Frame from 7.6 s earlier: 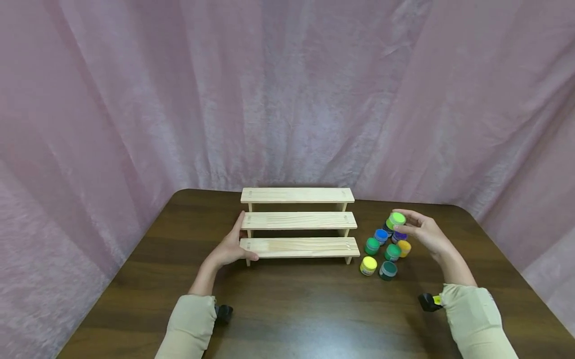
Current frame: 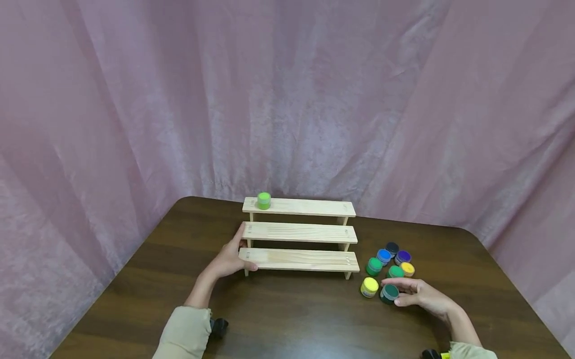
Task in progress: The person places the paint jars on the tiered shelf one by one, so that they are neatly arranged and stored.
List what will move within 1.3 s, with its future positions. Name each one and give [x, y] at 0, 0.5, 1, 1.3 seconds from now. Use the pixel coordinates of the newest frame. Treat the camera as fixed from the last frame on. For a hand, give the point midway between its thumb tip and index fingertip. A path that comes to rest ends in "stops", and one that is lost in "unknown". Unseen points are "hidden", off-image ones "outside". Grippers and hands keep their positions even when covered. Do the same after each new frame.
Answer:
dark green paint jar: [389, 293] [389, 292] [390, 286] [384, 277]
right hand: [386, 289] [386, 288] [387, 281] [380, 272]

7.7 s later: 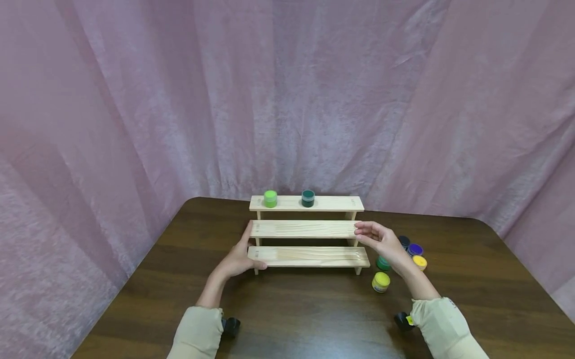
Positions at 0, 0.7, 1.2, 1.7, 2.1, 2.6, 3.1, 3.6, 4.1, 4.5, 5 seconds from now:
lemon yellow paint jar: [381, 282] [381, 282] [381, 282] [381, 282] [381, 282] [380, 282] [380, 282] [382, 277] [390, 257] [391, 246] [386, 234]
right hand: [353, 230] [362, 256] [367, 263] [369, 267] [372, 275] [373, 279] [371, 279] [374, 274] [380, 252] [381, 240] [376, 227]

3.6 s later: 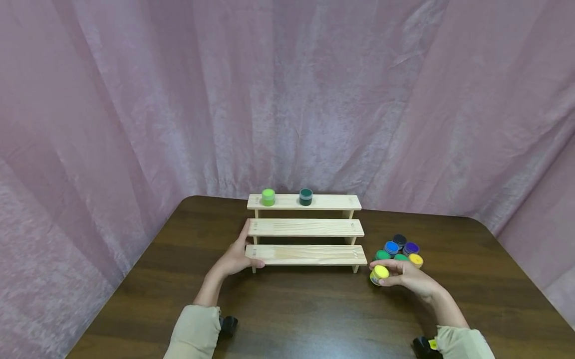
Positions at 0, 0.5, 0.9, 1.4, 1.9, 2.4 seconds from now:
lemon yellow paint jar: [379, 275] [387, 255] [389, 244] [384, 233] [375, 214] [362, 201]
right hand: [372, 272] [377, 251] [378, 239] [374, 226] [367, 208] [354, 196]

